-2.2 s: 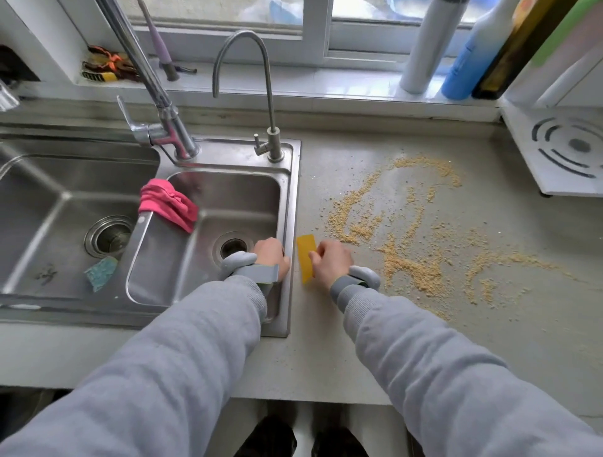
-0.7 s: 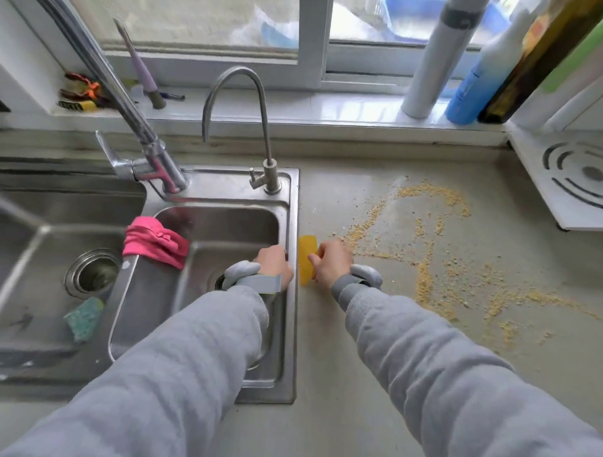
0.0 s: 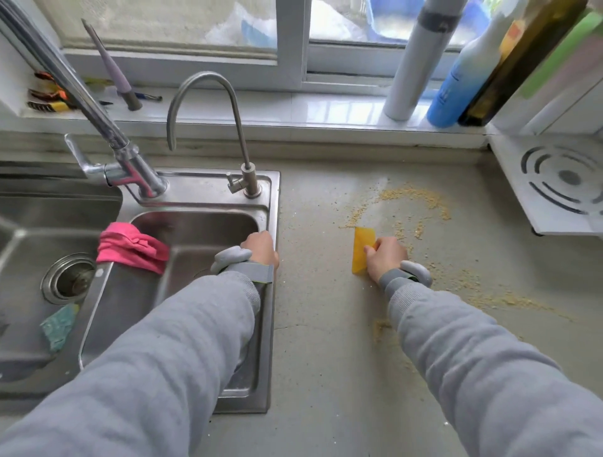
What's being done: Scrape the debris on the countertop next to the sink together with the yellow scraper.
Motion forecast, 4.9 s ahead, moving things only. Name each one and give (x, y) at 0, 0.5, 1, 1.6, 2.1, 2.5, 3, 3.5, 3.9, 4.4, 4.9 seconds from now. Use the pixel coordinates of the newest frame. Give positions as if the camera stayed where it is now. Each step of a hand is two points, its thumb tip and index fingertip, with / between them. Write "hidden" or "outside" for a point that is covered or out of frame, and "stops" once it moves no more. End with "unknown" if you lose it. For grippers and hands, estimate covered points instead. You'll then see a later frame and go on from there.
yellow plastic scraper: (363, 250) (310, 226) (293, 214) (288, 216) (376, 220) (310, 204) (320, 186) (391, 193) (388, 163) (383, 189) (395, 254)
yellow crumb debris: (415, 259) (410, 245) (410, 245) (410, 245) (400, 284) (401, 198) (401, 198) (404, 269) (398, 266) (403, 290) (409, 308)
left hand: (269, 249)/(265, 248) (275, 244)/(264, 240) (276, 239)/(264, 235) (279, 240)/(265, 235) (275, 230)/(272, 221) (298, 232)/(294, 225) (299, 213)/(296, 214) (346, 211)/(343, 202) (354, 209)/(354, 204) (352, 205)/(350, 205) (357, 230)/(353, 221)
right hand: (367, 246)/(371, 254) (309, 222)/(311, 230) (296, 207)/(298, 218) (288, 212)/(291, 221) (382, 215)/(381, 224) (312, 197)/(316, 207) (324, 181)/(327, 188) (395, 188)/(395, 197) (407, 160)/(399, 161) (409, 189)/(404, 193) (414, 239)/(416, 245)

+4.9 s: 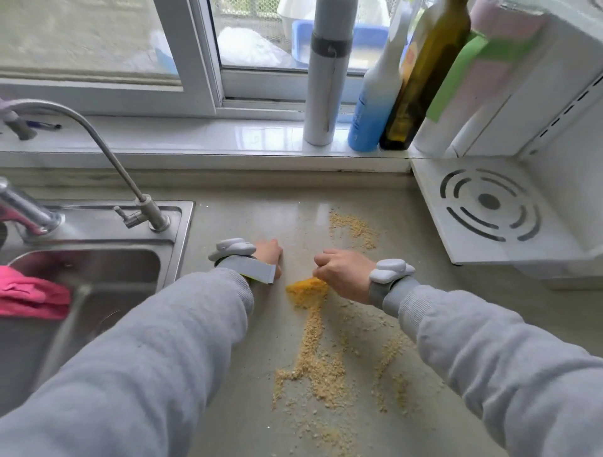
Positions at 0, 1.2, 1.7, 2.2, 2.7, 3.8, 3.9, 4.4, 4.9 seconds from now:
yellow plastic scraper: (308, 290) (332, 186) (326, 187) (312, 189) (332, 258) (357, 197) (358, 211) (365, 288) (365, 192)
yellow crumb debris: (322, 353) (326, 305) (326, 305) (326, 305) (325, 340) (331, 324) (333, 323) (332, 341) (339, 315)
left hand: (271, 264)/(271, 254) (295, 245)/(291, 247) (294, 243)/(291, 244) (297, 243)/(293, 241) (294, 250)/(291, 248) (324, 237)/(324, 223) (323, 236)/(325, 222) (325, 243)/(324, 231) (328, 245)/(334, 223)
right hand: (329, 272)/(330, 280) (343, 188)/(340, 188) (340, 188)/(334, 188) (330, 186)/(323, 189) (356, 242)/(347, 247) (380, 194)/(375, 198) (384, 203)/(379, 210) (391, 271)/(385, 277) (382, 187)/(377, 193)

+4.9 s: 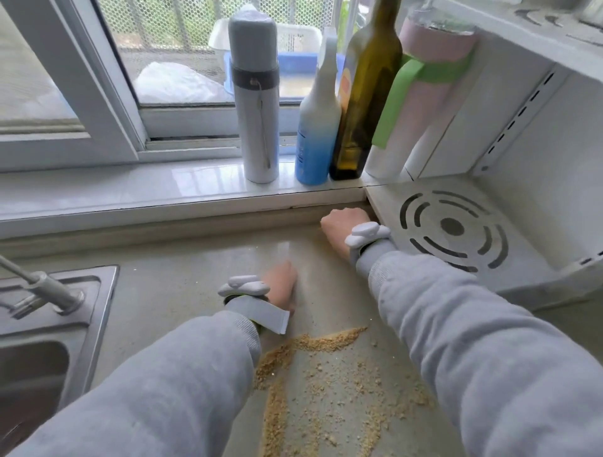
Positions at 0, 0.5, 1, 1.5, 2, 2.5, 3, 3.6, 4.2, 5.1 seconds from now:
yellow plastic scraper: (321, 230) (339, 273) (359, 325) (327, 311) (304, 362) (267, 366) (254, 388) outside (290, 402) (312, 396)
yellow crumb debris: (306, 391) (306, 391) (302, 432) (303, 439) (295, 442) outside (290, 447) outside outside outside
left hand: (288, 296)/(293, 267) (288, 292)/(292, 265) (288, 306)/(287, 289) (278, 310)/(284, 297) (259, 331)/(262, 318) (212, 390)/(213, 362) (210, 416)/(216, 367) outside/(188, 426) (217, 454)/(222, 413) (253, 400)/(248, 370)
right hand: (339, 223)/(335, 229) (354, 226)/(352, 232) (388, 323)/(381, 329) (355, 305)/(343, 305) (324, 341)/(319, 348) (288, 353)/(289, 358) (274, 376)/(270, 381) outside (311, 396)/(297, 390) (330, 384)/(314, 378)

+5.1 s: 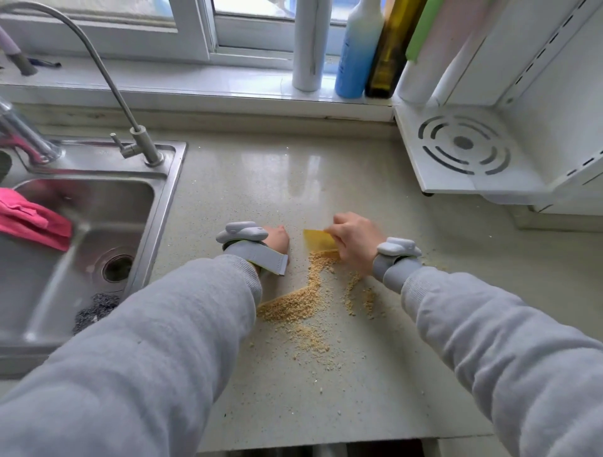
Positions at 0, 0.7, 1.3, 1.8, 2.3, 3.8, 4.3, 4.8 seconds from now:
yellow plastic scraper: (321, 241) (357, 222) (352, 211) (364, 299) (417, 258) (446, 274) (437, 266) (500, 265)
yellow crumb debris: (303, 302) (325, 306) (334, 303) (323, 313) (350, 311) (368, 313) (362, 314) (375, 315)
left hand: (277, 246)/(275, 233) (320, 246)/(319, 235) (321, 240)/(318, 234) (320, 253)/(314, 251) (360, 242)/(361, 229) (400, 250)/(403, 245) (405, 250)/(412, 240) (423, 259)/(427, 254)
right hand: (336, 233)/(325, 232) (372, 216)/(364, 218) (375, 198)/(364, 202) (386, 282)/(373, 284) (439, 276)/(434, 263) (458, 248)/(446, 242) (460, 261)/(445, 255) (522, 270)/(509, 268)

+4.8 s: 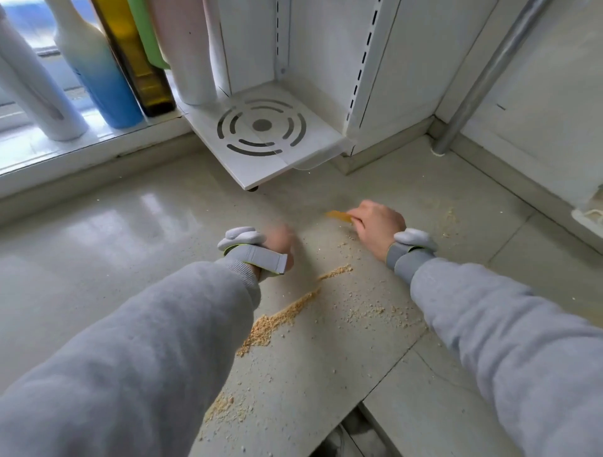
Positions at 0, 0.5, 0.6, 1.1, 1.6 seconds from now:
yellow plastic scraper: (341, 217) (335, 259) (326, 280) (385, 233) (365, 206)
yellow crumb debris: (271, 323) (269, 325) (266, 325) (282, 317) (282, 317)
left hand: (282, 248)/(287, 239) (285, 252)/(291, 238) (283, 249)/(290, 236) (302, 246)/(304, 236) (322, 229)/(314, 211)
right hand: (355, 212)/(349, 214) (346, 254)/(340, 254) (340, 272)/(336, 274) (401, 231)/(394, 236) (381, 192)/(363, 195)

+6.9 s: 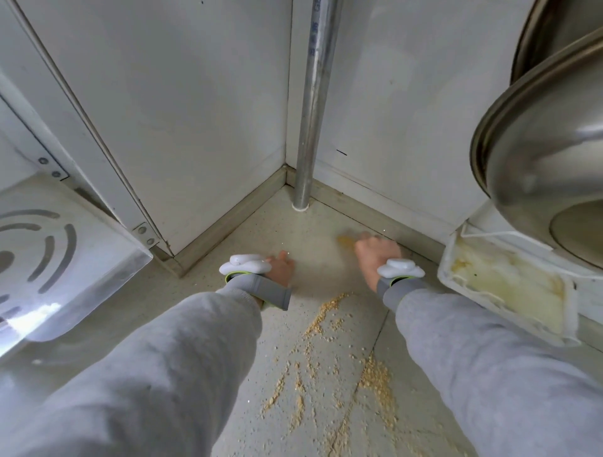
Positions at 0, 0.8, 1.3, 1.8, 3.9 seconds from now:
yellow plastic scraper: (350, 242) (297, 353) (336, 367) (271, 453) (221, 415)
yellow crumb debris: (330, 382) outside outside outside outside
right hand: (375, 250)/(368, 240) (323, 373)/(317, 366) (357, 371)/(349, 370) (290, 454)/outside (247, 412)/(236, 405)

